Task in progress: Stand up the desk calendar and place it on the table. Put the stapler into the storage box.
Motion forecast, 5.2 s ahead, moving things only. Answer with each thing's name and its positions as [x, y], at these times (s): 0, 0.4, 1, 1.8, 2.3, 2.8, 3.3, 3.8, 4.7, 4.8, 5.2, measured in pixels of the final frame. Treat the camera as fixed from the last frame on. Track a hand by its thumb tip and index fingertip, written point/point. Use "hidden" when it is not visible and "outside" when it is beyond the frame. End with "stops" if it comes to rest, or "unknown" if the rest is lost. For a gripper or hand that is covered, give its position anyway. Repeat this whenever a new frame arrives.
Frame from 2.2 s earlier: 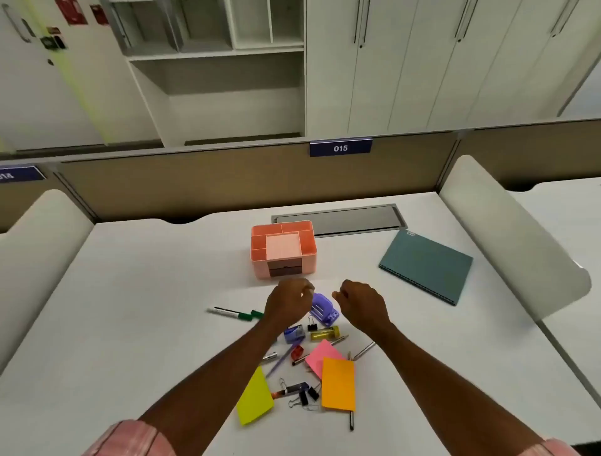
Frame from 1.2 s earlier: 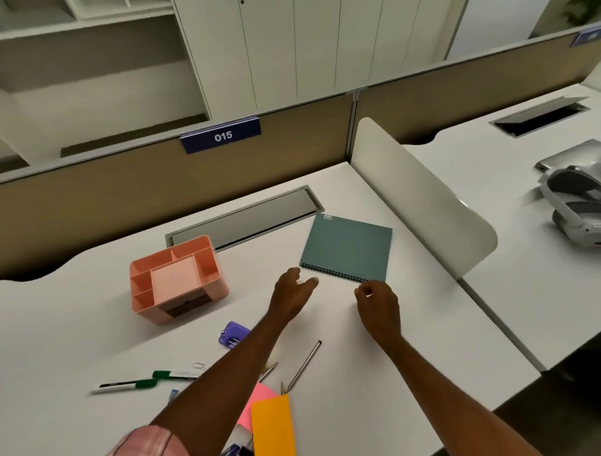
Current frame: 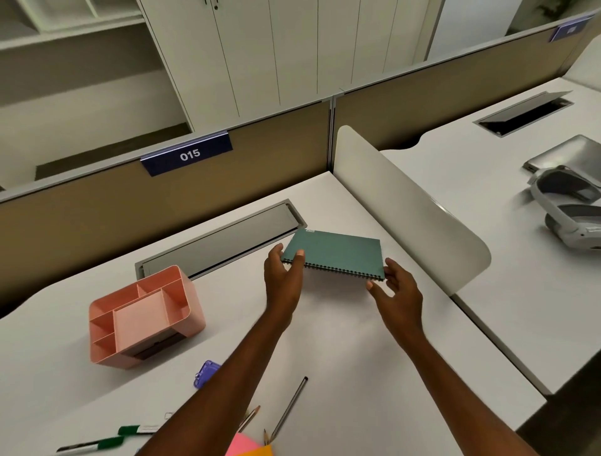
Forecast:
green spiral desk calendar: [333, 254] [338, 267] [335, 251] [333, 254] [337, 244] [336, 241] stops
left hand: [299, 252]/[283, 245] [301, 228]/[283, 219] [298, 225]/[280, 208] [312, 270]/[297, 249] [314, 258]/[307, 234] [309, 263]/[303, 239] [298, 261]/[294, 242] [281, 288]/[270, 268] outside outside outside
right hand: [369, 284]/[389, 261] [380, 258]/[393, 241] [381, 250]/[391, 229] [354, 287]/[363, 269] [350, 287]/[363, 260] [351, 280]/[361, 259] [355, 279]/[364, 258] [364, 291]/[375, 264] [284, 451]/[286, 423] [271, 453]/[274, 428] [212, 404]/[233, 369]

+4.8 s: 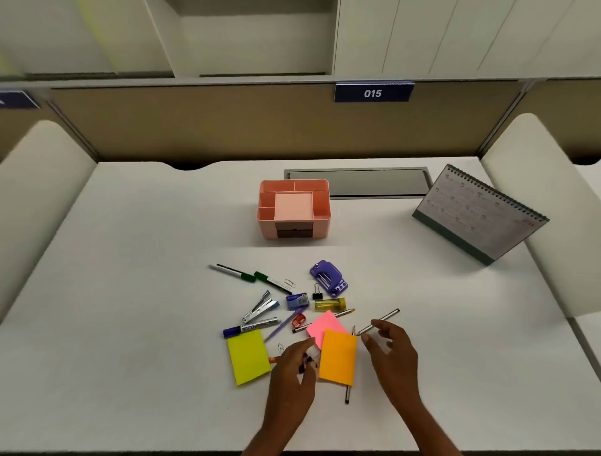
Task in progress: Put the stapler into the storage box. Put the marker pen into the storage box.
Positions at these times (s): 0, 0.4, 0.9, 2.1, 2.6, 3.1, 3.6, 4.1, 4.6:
purple stapler: [329, 277] [329, 277] [325, 270] [323, 204] [321, 204] [321, 212] stops
left hand: [311, 362]/[315, 338] [297, 355]/[298, 335] [291, 330]/[291, 314] [316, 238]/[305, 203] [313, 248]/[308, 211] [313, 246]/[308, 210] [312, 252]/[308, 214] [315, 265]/[311, 235] [267, 293]/[270, 283]
right hand: [365, 337]/[373, 322] [324, 287]/[343, 274] [328, 283]/[335, 275] [320, 208]/[329, 185] [319, 211]/[322, 191] [320, 218]/[317, 203] [323, 228]/[315, 204] [315, 238]/[314, 203] [285, 284]/[283, 271]

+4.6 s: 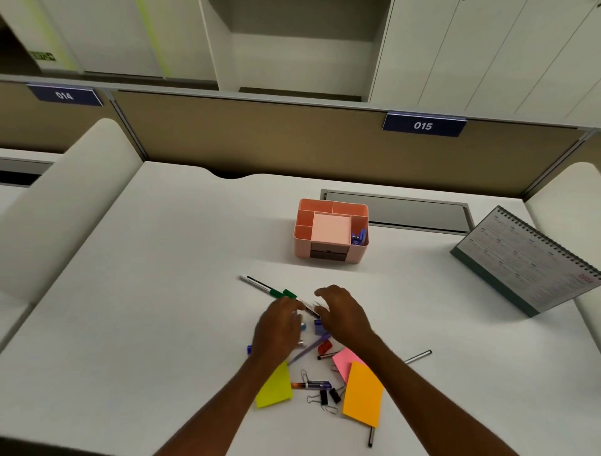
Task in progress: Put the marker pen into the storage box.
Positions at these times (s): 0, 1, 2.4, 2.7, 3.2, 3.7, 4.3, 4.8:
green-capped marker: [261, 286] [283, 251] [299, 202] [301, 205] stops
green-capped marker: [300, 303] [303, 254] [320, 196] [324, 195] [312, 201] [306, 210] stops
blue-capped marker: [251, 350] [251, 350] [251, 350] [251, 350] [251, 350] [251, 350] [251, 350] [271, 346]
left hand: [298, 314]/[302, 304] [284, 256]/[283, 242] [306, 204]/[299, 196] [305, 202]/[300, 189] [300, 207]/[298, 192] [286, 217]/[281, 201] [261, 321]/[266, 312] [248, 357]/[257, 348]
right hand: [317, 307]/[316, 293] [301, 259]/[301, 244] [322, 192]/[326, 187] [325, 189]/[331, 183] [312, 194]/[317, 191] [308, 204]/[310, 203] [315, 211]/[317, 204] [298, 302]/[294, 294]

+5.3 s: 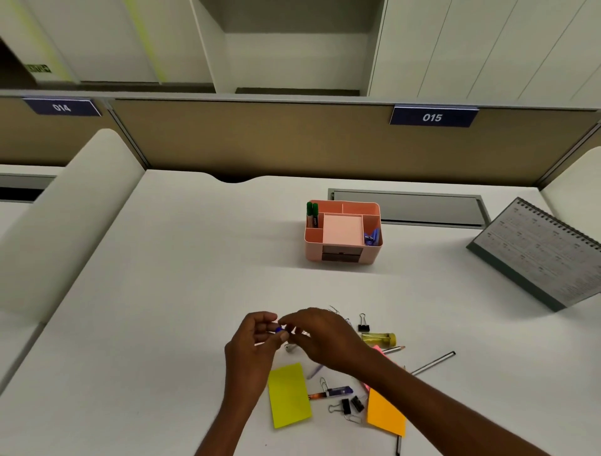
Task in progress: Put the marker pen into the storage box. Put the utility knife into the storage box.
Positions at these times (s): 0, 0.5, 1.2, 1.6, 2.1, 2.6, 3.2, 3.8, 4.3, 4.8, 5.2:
blue-capped marker: [281, 330] [322, 221] [322, 212] stops
small silver and light blue stapler: [305, 328] [305, 328] [305, 328] [305, 328] [305, 329] [319, 316] [347, 211] [338, 198] [336, 205] stops
left hand: [284, 335]/[275, 320] [298, 329]/[288, 311] [300, 332]/[285, 310] [297, 332]/[284, 307] [307, 341]/[300, 321] [317, 328]/[316, 314] [343, 266]/[334, 238] [347, 272]/[346, 241] stops
right hand: [290, 334]/[281, 321] [331, 217]/[329, 205] [323, 210]/[324, 205] [323, 212]/[325, 199] [325, 275]/[326, 260] [329, 322]/[323, 297] [353, 215]/[351, 196] [340, 203]/[333, 193] [337, 211]/[329, 204] [336, 208]/[328, 206] [337, 212]/[329, 200]

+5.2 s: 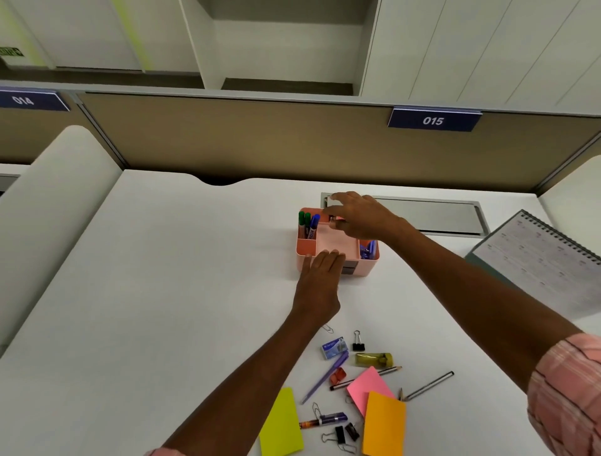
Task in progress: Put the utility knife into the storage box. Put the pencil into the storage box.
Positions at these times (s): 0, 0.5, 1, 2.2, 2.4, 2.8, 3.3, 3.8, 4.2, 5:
gray striped pencil: [428, 386] [428, 386] [421, 408] [383, 398] [371, 391] [341, 334] [309, 244] [307, 248] stops
gray striped pencil: [401, 394] [401, 394] [401, 394] [401, 394] [401, 394] [401, 394] [401, 394] outside [417, 419] [408, 366]
left hand: [339, 289]/[341, 252] [349, 306]/[348, 282] [370, 395]/[377, 385] [381, 396]/[376, 386] [367, 387]/[365, 381] [318, 323]/[316, 316] [298, 224]/[293, 221] [300, 232]/[298, 231] [300, 235]/[294, 232] [332, 270]/[326, 255]
right hand: [333, 225]/[324, 211] [377, 308]/[371, 287] [429, 407]/[417, 397] [395, 397]/[391, 393] [377, 390]/[373, 388] [399, 384]/[407, 392] [402, 391]/[414, 395] [410, 392]/[413, 393] [408, 370]/[418, 381] [415, 338]/[419, 337]

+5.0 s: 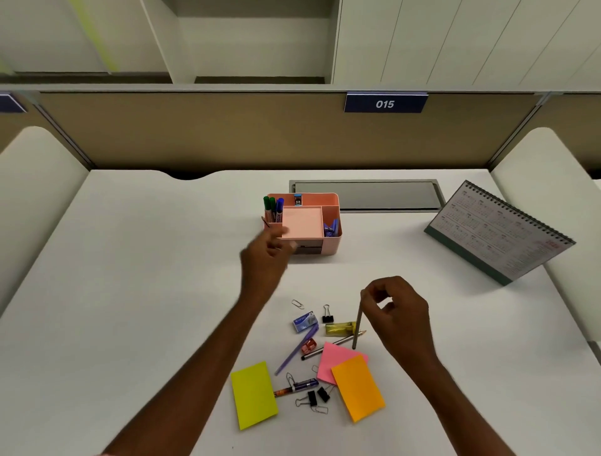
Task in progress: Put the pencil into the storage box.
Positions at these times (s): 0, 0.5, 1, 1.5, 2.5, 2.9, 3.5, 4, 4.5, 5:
gray striped pencil: [359, 322] [322, 329] [274, 247] [262, 223] [268, 227] [264, 222] stops
gray striped pencil: [332, 345] [332, 345] [332, 345] [333, 344] [336, 338] [357, 327] [325, 285] [260, 234] [255, 225] [249, 226]
left hand: [290, 246]/[285, 232] [332, 303]/[330, 282] [251, 230]/[248, 225] [248, 209]/[244, 208] [259, 216]/[253, 217] [256, 217]/[247, 219] [333, 291]/[329, 277] [278, 267]/[266, 253] [267, 306]/[262, 302] [256, 311]/[253, 307]
right hand: [365, 297]/[368, 296] [343, 295]/[341, 297] [365, 346]/[360, 332] [372, 343]/[367, 340] [376, 340]/[369, 338] [390, 326]/[391, 328] [341, 274]/[338, 273] [286, 216]/[283, 211] [271, 206]/[267, 208] [263, 208]/[258, 206]

